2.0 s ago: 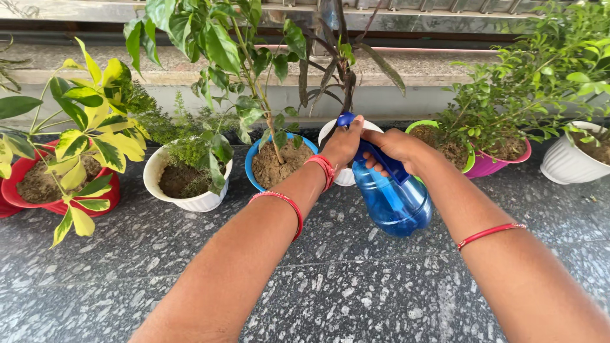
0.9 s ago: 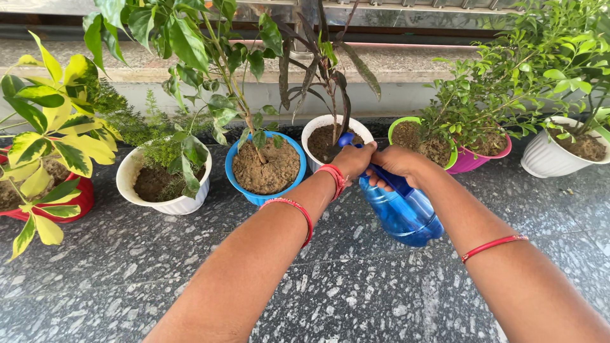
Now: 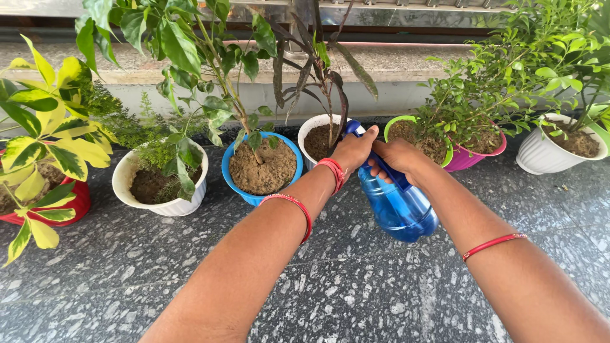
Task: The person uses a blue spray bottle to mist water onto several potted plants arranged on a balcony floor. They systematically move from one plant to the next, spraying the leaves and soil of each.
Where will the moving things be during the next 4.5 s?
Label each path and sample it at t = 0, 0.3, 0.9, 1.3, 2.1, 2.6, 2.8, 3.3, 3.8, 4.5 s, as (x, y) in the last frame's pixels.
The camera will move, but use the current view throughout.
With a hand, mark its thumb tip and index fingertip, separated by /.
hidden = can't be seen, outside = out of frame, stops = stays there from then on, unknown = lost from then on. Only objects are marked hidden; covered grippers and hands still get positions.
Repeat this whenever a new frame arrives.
blue pump spray bottle: (391, 192) (382, 191) (361, 181) (356, 168) (382, 167) (388, 169) (374, 170) (353, 139) (327, 133) (315, 146)
left hand: (375, 126)/(357, 143) (371, 125)/(358, 144) (347, 112)/(332, 128) (345, 109)/(335, 123) (373, 93)/(361, 106) (399, 96)/(391, 112) (398, 95)/(386, 117) (369, 54)/(367, 60) (334, 63)/(331, 56) (324, 78)/(318, 65)
right hand: (370, 140)/(374, 164) (369, 132)/(372, 163) (350, 113)/(352, 151) (347, 103)/(348, 130) (387, 95)/(377, 133) (395, 110)/(387, 142) (381, 119)/(371, 146) (368, 83)/(350, 102) (337, 92)/(322, 109) (313, 104)/(303, 127)

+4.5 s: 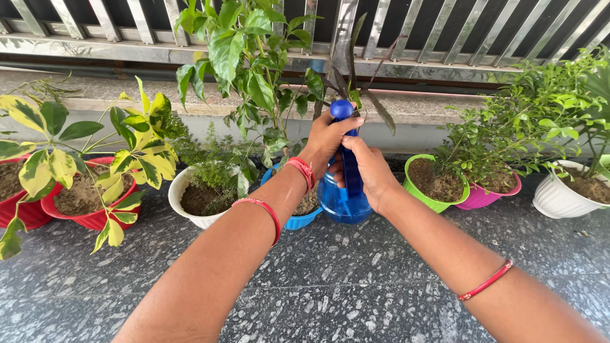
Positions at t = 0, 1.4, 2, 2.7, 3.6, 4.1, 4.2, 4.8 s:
blue pump spray bottle: (346, 172) (402, 198) (417, 216) (332, 223) (337, 200) outside outside (217, 85)
left hand: (358, 119)/(353, 108) (404, 136)/(394, 138) (418, 152)/(410, 152) (340, 145)/(328, 144) (272, 143)/(282, 141) (184, 56)/(226, 64) (183, 52)/(214, 53) (184, 66)/(201, 63)
right hand: (348, 139)/(338, 157) (398, 149)/(391, 169) (414, 164)/(407, 184) (347, 158)/(332, 163) (355, 133)/(346, 161) outside outside (253, 33)/(241, 68)

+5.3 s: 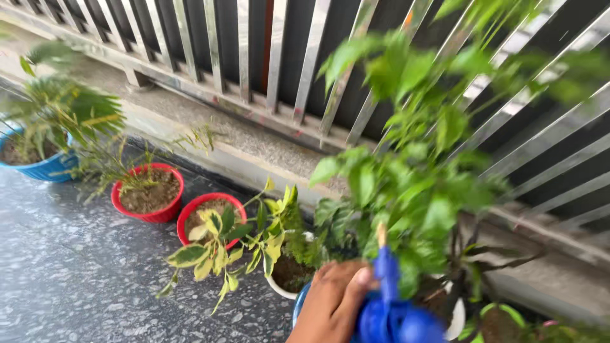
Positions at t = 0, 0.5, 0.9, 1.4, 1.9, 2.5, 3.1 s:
blue pump spray bottle: (386, 317) (427, 342) (581, 297) outside (551, 202) outside hidden
left hand: (365, 275)/(381, 278) (447, 275)/(429, 244) unknown
right hand: (435, 293)/(397, 284) outside/(396, 337) outside/(508, 231) outside/(539, 116) outside unknown

